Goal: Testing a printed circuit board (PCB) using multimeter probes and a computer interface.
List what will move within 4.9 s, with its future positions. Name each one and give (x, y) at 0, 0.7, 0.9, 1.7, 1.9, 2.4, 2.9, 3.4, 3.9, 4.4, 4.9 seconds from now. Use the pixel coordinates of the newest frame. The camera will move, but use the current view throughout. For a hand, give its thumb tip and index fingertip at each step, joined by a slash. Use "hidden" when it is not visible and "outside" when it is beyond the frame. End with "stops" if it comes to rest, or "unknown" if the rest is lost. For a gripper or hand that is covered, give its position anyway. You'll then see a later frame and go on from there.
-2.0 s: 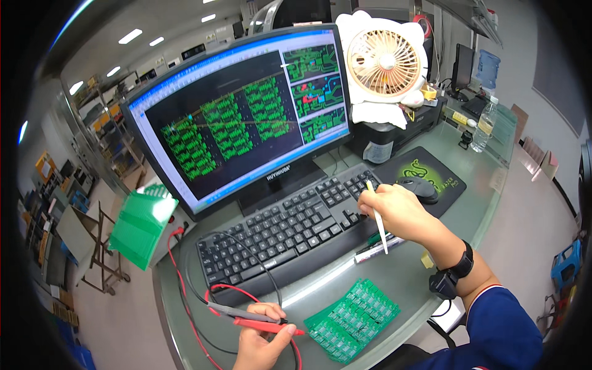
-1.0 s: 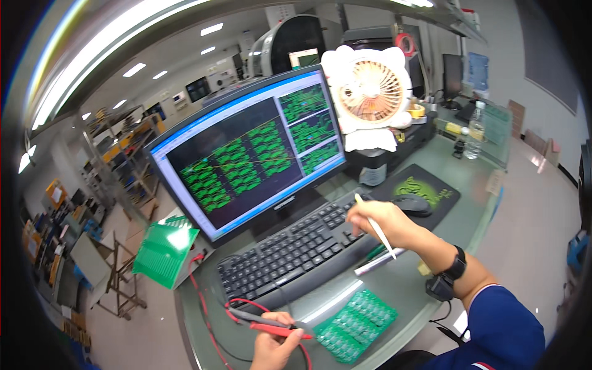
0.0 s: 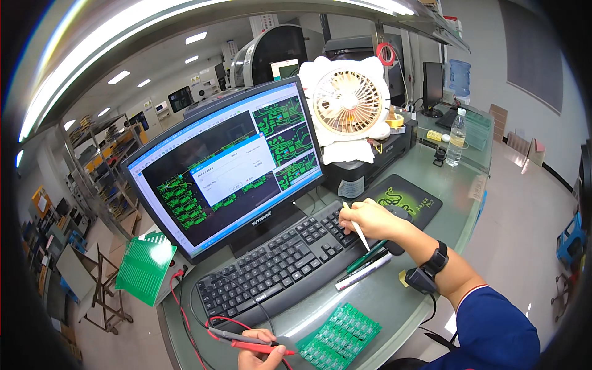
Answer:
red multimeter probe: (262, 349) (261, 349) (247, 343) (224, 331) (224, 332) (225, 330) (226, 331) (229, 337) (251, 349) (285, 366) (286, 365)
gray multimeter probe: (242, 339) (245, 339) (226, 331) (208, 327) (208, 329) (208, 327) (209, 328) (209, 328) (227, 338) (268, 361) (267, 360)
white pen-shaped knife with yellow collar: (357, 227) (355, 217) (354, 214) outside outside outside outside outside (374, 204) (365, 222) (359, 218)
left hand: (285, 349)/(269, 339) (287, 351)/(275, 345) (267, 344)/(254, 336) (220, 320)/(233, 321) (222, 321)/(233, 325) (223, 319)/(233, 325) (225, 321)/(233, 327) (235, 329)/(235, 332) (257, 344)/(261, 336) outside/(305, 363) (303, 369)/(305, 361)
right hand: (344, 225)/(345, 223) (345, 219)/(342, 205) (344, 216)/(339, 201) outside outside outside outside outside (355, 201)/(353, 201) (349, 220)/(348, 219) (346, 213)/(346, 207)

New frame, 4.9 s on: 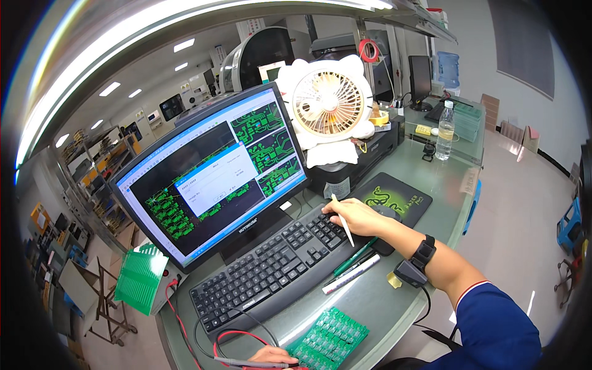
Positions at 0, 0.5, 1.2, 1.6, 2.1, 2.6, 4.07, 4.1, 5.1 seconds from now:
right hand: (330, 216)/(330, 210) (324, 235)/(323, 230) (329, 227)/(331, 222) (326, 229)/(324, 219) (327, 227)/(329, 222) (327, 227)/(328, 218) (325, 232)/(326, 222) (324, 226)/(325, 216) (330, 229)/(324, 205)

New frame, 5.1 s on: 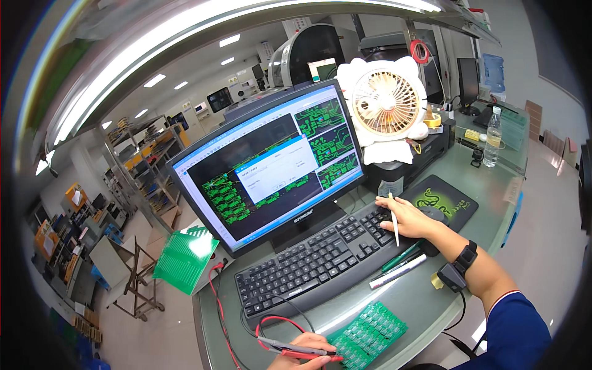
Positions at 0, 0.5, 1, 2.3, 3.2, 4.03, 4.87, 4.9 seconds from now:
white pen-shaped knife with yellow collar: (394, 220) (391, 219) (405, 214) (394, 228) (397, 213) (389, 222) (398, 215) (397, 217)
right hand: (383, 226)/(379, 202) (380, 223)/(377, 198) (388, 209)/(386, 202) (380, 223)/(382, 221) (386, 214)/(386, 206) (377, 220)/(375, 213) (382, 215)/(384, 211) (382, 218)/(384, 215)

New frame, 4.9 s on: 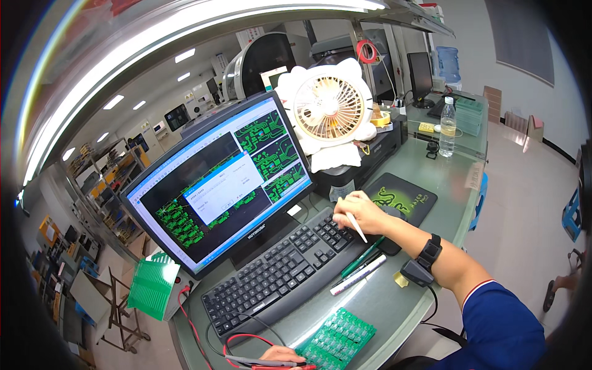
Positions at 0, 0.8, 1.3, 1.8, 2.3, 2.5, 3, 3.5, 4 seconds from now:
red multimeter probe: (283, 367) (284, 367) (284, 367) (281, 367) (284, 367) (283, 366) (263, 357) (243, 343) (234, 339)
gray multimeter probe: (267, 363) (268, 361) (267, 362) (265, 362) (269, 360) (268, 360) (245, 348) (221, 332) (211, 332)
white pen-shaped knife with yellow collar: (352, 220) (345, 233) (352, 226) (347, 220) (356, 219) (359, 223) (361, 226) (349, 254) (338, 353)
small green printed circuit board: (336, 341) (336, 341) (336, 341) (336, 341) (336, 341) (336, 341) (336, 341) (336, 341) (334, 354)
left hand: (299, 369)/(300, 364) (300, 369)/(301, 363) (300, 369)/(301, 363) (299, 369)/(299, 363) (303, 369)/(302, 360) (301, 368)/(302, 360) (276, 357)/(275, 350) (251, 334)/(250, 331) (231, 327)/(242, 327)
right hand: (336, 224)/(339, 219) (329, 233)/(330, 228) (335, 227)/(337, 223) (334, 225)/(336, 216) (341, 214)/(347, 211) (343, 221)/(351, 220) (343, 230)/(348, 222) (330, 265)/(329, 253) (351, 368)/(308, 350)

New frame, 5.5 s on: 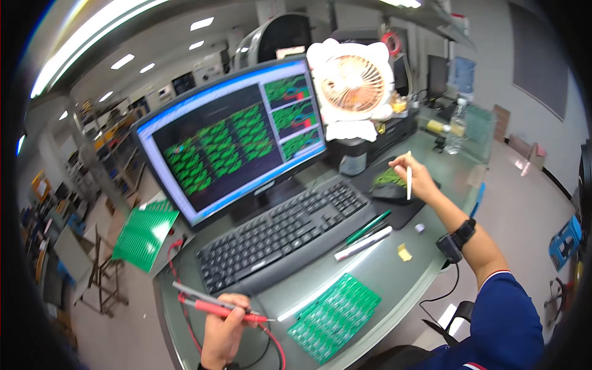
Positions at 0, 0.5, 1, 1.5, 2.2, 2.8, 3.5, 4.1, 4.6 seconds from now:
red multimeter probe: (229, 314) (235, 307) (235, 307) (237, 308) (269, 328) (249, 318) (249, 322) (257, 329) (261, 329)
gray multimeter probe: (212, 300) (219, 296) (220, 297) (221, 297) (259, 304) (329, 271) (333, 291) (336, 294) (338, 296)
white pen-shaped knife with yellow collar: (409, 178) (404, 196) (401, 197) (404, 194) (298, 303) (347, 271) (346, 292) (345, 295) (346, 297)
left hand: (242, 309)/(243, 303) (249, 303)/(248, 296) (252, 303)/(251, 296) (252, 302)/(252, 295) (288, 331)/(291, 331) (267, 319)/(261, 316) (274, 326)/(260, 323) (284, 331)/(270, 328) (287, 332)/(273, 330)
right hand: (395, 170)/(395, 165) (392, 203)/(390, 186) (391, 203)/(387, 190) (393, 197)/(391, 184) (265, 315)/(257, 308) (312, 288)/(324, 279) (320, 311)/(324, 301) (319, 315)/(323, 304) (323, 320)/(324, 305)

